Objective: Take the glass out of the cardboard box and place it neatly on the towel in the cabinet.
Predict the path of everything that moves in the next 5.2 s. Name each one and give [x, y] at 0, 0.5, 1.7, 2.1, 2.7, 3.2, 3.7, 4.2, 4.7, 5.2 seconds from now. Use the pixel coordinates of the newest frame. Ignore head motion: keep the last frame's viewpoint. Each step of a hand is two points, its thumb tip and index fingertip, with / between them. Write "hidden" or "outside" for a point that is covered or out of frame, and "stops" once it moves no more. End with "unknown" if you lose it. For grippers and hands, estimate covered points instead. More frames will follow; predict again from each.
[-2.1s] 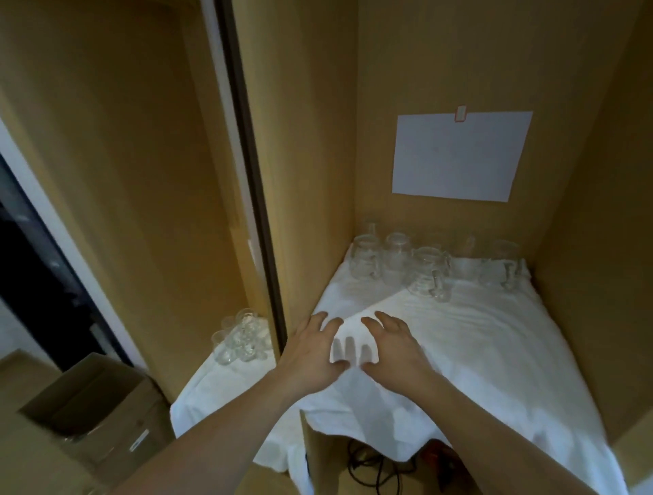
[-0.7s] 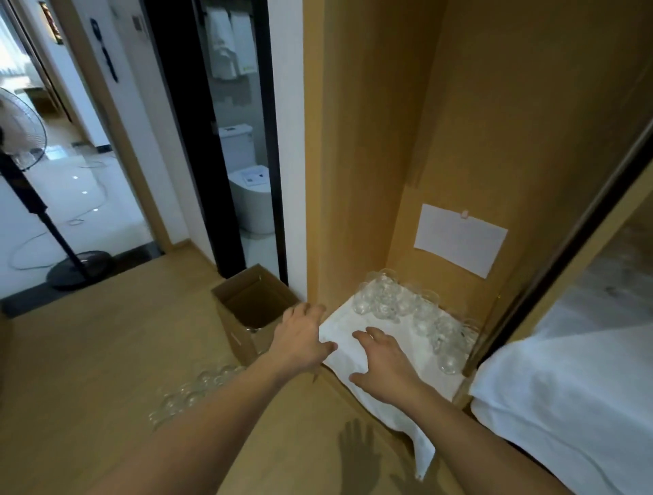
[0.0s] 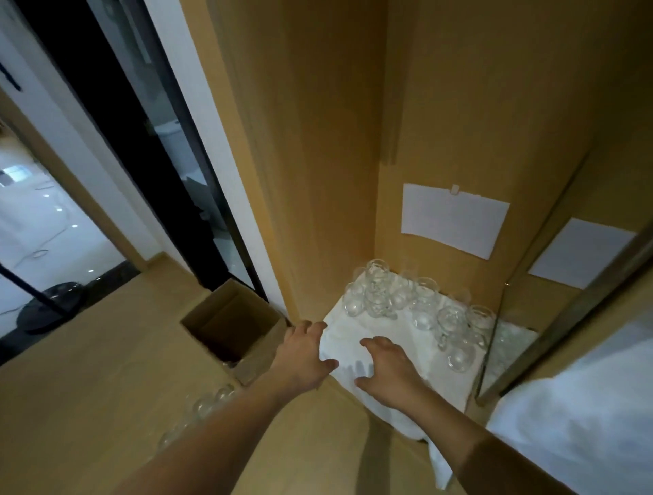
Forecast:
tall clear glass: [353, 301] [353, 301] [353, 301] [353, 301] [350, 302] [347, 302] [362, 249] [368, 158] [317, 144] [313, 186]
dimpled glass mug: [379, 302] [379, 302] [379, 302] [379, 302] [376, 304] [383, 308] [402, 271] [423, 182] [409, 171] [420, 232]
left hand: [339, 357]/[324, 321] [347, 319]/[342, 291] [356, 294]/[346, 279] [360, 301]/[344, 289] [360, 304]/[349, 287] [356, 305]/[349, 287] [368, 257]/[365, 237] [373, 156]/[361, 130] [312, 106]/[315, 101] [300, 136]/[318, 135]
right hand: [354, 376]/[362, 337] [356, 337]/[375, 323] [372, 319]/[388, 313] [379, 313]/[392, 310] [379, 312]/[385, 315] [379, 319]/[384, 320] [393, 282]/[398, 282] [411, 194]/[417, 192] [390, 191]/[405, 193] [400, 258]/[419, 258]

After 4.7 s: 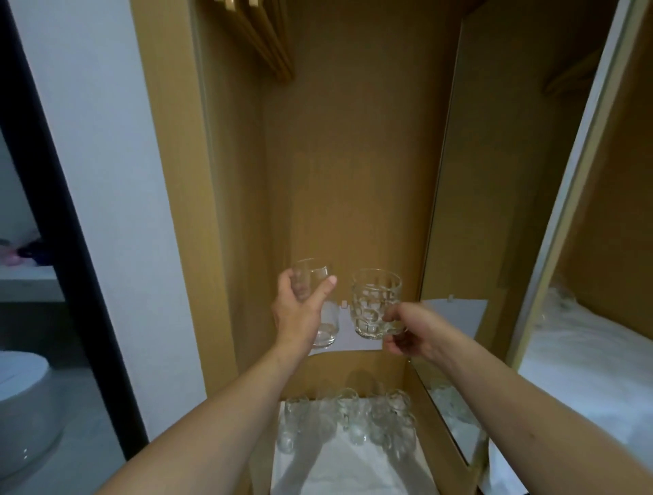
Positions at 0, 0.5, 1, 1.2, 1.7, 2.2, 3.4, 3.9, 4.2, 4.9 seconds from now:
tall clear glass: [316, 303] [360, 339] [555, 437] outside outside outside [572, 336] [564, 327] [564, 327] [553, 324]
dimpled glass mug: [375, 303] [434, 349] outside outside outside outside [629, 323] [613, 322] [620, 320] [606, 304]
left hand: [338, 278]/[306, 271] [386, 304]/[350, 298] [602, 396]/[529, 373] outside/[648, 432] outside outside [587, 330]/[552, 315] [573, 321]/[548, 310] [575, 322]/[546, 310] [561, 315]/[536, 306]
right hand: [385, 322]/[387, 319] [443, 366]/[443, 360] outside outside outside outside [612, 358]/[618, 354] [608, 346]/[601, 338] [606, 356]/[584, 336] [583, 329]/[581, 306]

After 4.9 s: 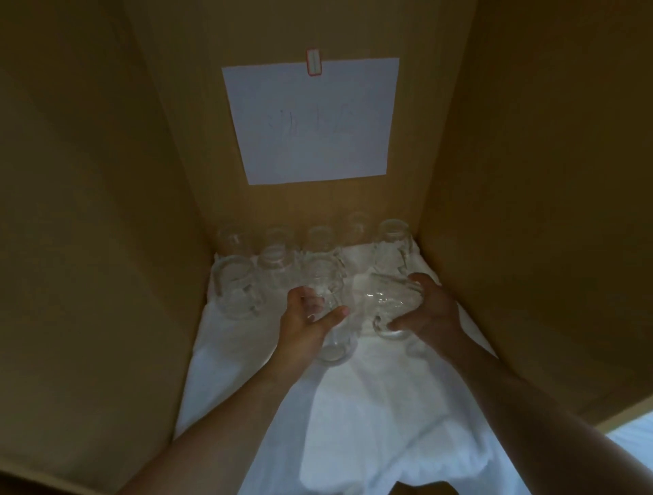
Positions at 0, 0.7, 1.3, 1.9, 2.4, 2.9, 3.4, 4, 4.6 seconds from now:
tall clear glass: [331, 325] [336, 326] [339, 323] [344, 317] [401, 295] [448, 282] [419, 264] [413, 258] [406, 264]
dimpled glass mug: [393, 303] [371, 280] stops
left hand: [344, 310]/[317, 294] [356, 306]/[333, 287] [362, 302]/[336, 285] [367, 299]/[331, 286] [408, 291]/[363, 256] [369, 298]/[356, 269] [350, 307]/[352, 274] [357, 284]/[354, 259] [391, 238]/[392, 212]
right hand: [378, 327]/[402, 281] [388, 278]/[359, 245] [385, 285]/[362, 238] [375, 322]/[384, 295] [398, 333]/[417, 294] [437, 308]/[442, 261] [414, 292]/[411, 247] [406, 280]/[405, 237] [405, 280]/[403, 243]

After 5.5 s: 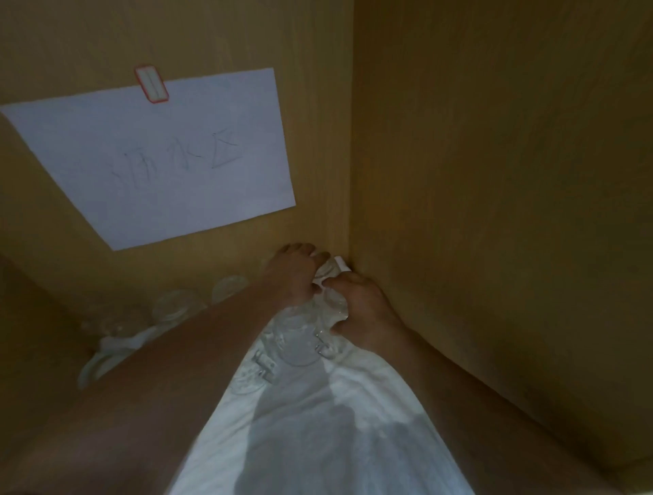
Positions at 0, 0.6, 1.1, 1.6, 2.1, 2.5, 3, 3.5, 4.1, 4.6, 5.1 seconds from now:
left hand: [322, 285]/[325, 248] [286, 305]/[278, 265] [242, 378]/[220, 330] outside/[142, 451] outside unknown
right hand: [330, 326]/[322, 282] [323, 331]/[317, 269] [278, 381]/[267, 313] outside/[217, 412] outside unknown

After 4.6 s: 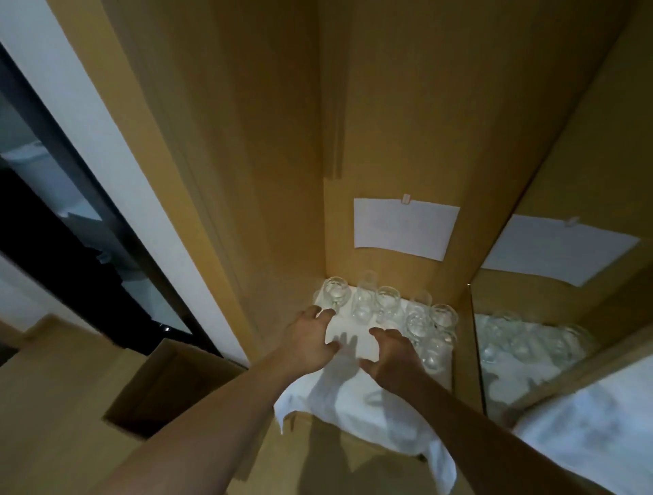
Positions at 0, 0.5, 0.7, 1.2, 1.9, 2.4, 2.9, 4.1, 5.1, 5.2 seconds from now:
dimpled glass mug: [420, 322] [420, 322] [420, 322] [420, 322] [420, 322] [419, 322] [404, 334] [365, 199] [593, 439] outside
tall clear glass: [436, 352] [436, 352] [436, 352] [436, 352] [436, 352] [437, 352] [439, 360] [431, 230] outside hidden
left hand: [341, 343]/[330, 313] [360, 343]/[355, 313] [372, 339]/[367, 311] [388, 332]/[382, 315] [415, 348]/[408, 345] [418, 352]/[420, 346] [398, 363]/[402, 360] [352, 200]/[344, 218] outside outside
right hand: [358, 359]/[372, 328] [384, 373]/[407, 348] [396, 366]/[419, 347] [408, 358]/[429, 354] [414, 361]/[452, 365] [417, 356]/[450, 359] [416, 361]/[447, 372] [403, 239]/[457, 227] outside outside

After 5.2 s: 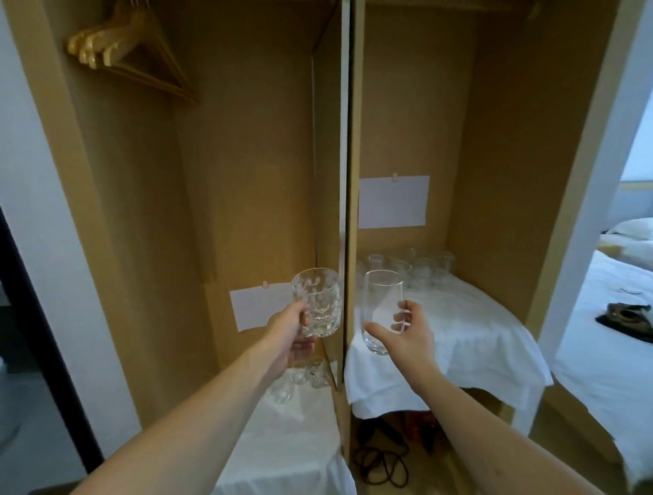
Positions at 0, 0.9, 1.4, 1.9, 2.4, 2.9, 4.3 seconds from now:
dimpled glass mug: [317, 302] [415, 290] [397, 286] [380, 294] [381, 290] [384, 289] [369, 279]
tall clear glass: [383, 311] [477, 298] [442, 289] [425, 287] [423, 284] [423, 291] [409, 263]
left hand: [307, 308]/[306, 324] [407, 292]/[408, 303] [392, 288]/[394, 297] [378, 298]/[383, 306] [388, 301]/[396, 308] [395, 295]/[395, 309] [376, 283]/[371, 272]
right hand: [367, 322]/[396, 302] [459, 306]/[486, 296] [430, 299]/[452, 290] [414, 298]/[431, 290] [413, 300]/[424, 289] [416, 314]/[422, 296] [402, 284]/[395, 262]

